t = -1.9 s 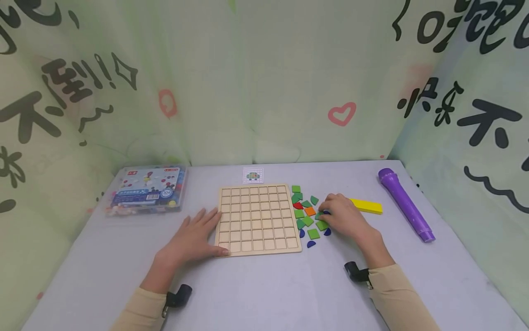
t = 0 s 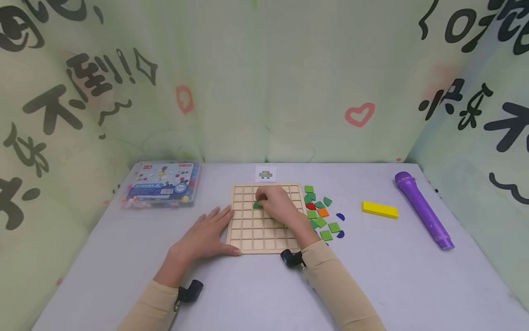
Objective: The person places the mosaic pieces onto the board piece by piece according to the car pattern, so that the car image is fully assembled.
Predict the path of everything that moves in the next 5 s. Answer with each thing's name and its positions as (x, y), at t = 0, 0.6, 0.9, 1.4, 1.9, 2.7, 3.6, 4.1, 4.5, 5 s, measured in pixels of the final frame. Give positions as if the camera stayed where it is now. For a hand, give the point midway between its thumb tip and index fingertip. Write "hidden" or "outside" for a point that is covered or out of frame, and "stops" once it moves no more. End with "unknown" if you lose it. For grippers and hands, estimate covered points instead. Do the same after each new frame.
light green square tile: (309, 189) (309, 189) (309, 189) (309, 189) (305, 189) (267, 203) stops
dark green quarter-circle tile: (312, 196) (312, 196) (312, 196) (312, 196) (312, 196) (312, 196) (311, 197) (311, 198) (312, 195) (296, 194)
right hand: (264, 201) (278, 201) (294, 191) (317, 187) (312, 186) (276, 198) (302, 193) (318, 197) (319, 196) (302, 198)

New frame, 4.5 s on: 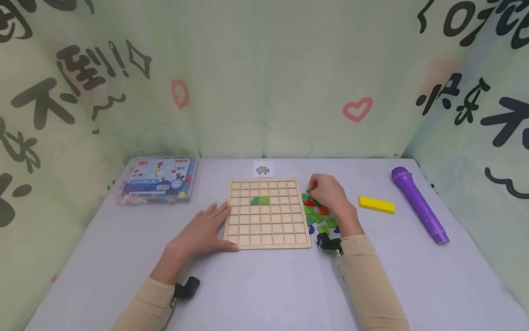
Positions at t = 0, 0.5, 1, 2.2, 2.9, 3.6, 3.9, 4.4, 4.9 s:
dark green quarter-circle tile: (309, 191) (293, 190) (279, 199) (274, 200) stops
dark green quarter-circle tile: (324, 197) (324, 197) (324, 197) (324, 197) (324, 196) (323, 195) (323, 196) (294, 200) (261, 203)
right hand: (316, 192) (300, 194) (286, 195) (283, 198) (305, 193) (327, 195) (328, 196) (300, 196) (270, 201)

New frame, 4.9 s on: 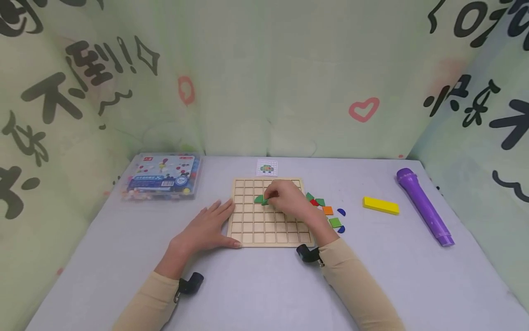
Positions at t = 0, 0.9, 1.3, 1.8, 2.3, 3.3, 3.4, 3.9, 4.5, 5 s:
dark green quarter-circle tile: (265, 201) (248, 209) stops
light green square tile: (313, 210) (313, 210) (313, 210) (313, 210) (312, 210) (288, 205) (280, 205) (259, 205) stops
right hand: (274, 199) (261, 209) (282, 206) (313, 206) (317, 207) (295, 201) (288, 202) (266, 202) (274, 207) (305, 204)

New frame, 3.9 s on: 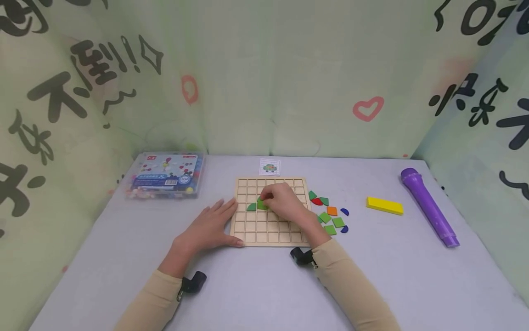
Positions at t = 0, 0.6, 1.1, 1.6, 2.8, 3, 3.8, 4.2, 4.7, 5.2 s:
orange square tile: (332, 211) (332, 211) (331, 210) (330, 210) (288, 207) (279, 205) (272, 207) stops
right hand: (269, 201) (277, 206) (309, 203) (333, 207) (295, 203) (286, 202) (282, 207) (315, 199) (321, 202) (320, 198)

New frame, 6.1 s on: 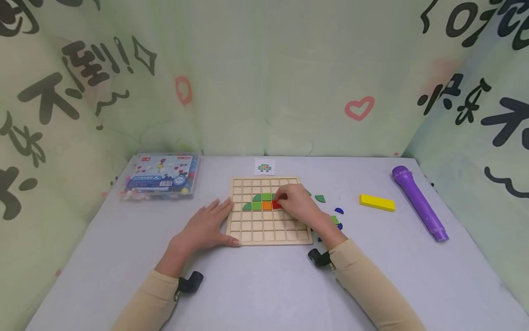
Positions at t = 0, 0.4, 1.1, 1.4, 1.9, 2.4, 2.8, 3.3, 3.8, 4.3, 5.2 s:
dark green quarter-circle tile: (309, 192) (309, 192) (307, 194) (307, 193) (311, 193) (305, 197) (291, 202) (287, 206) stops
right hand: (284, 201) (285, 207) (311, 195) (310, 194) (317, 195) (311, 196) (297, 199) (295, 204) (315, 199) (332, 201) (325, 203)

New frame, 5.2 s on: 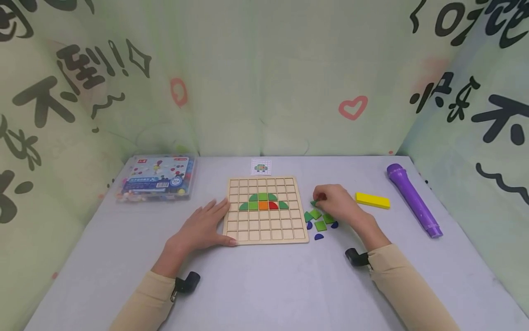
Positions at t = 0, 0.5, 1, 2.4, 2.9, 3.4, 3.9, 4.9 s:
dark green quarter-circle tile: (314, 203) (275, 207) (245, 213) stops
light green square tile: (315, 214) (315, 214) (315, 214) (315, 214) (315, 214) (315, 213) (315, 213) (275, 210)
right hand: (321, 202) (282, 207) (254, 211) (253, 212) (277, 209) (308, 206) (319, 212) (282, 207)

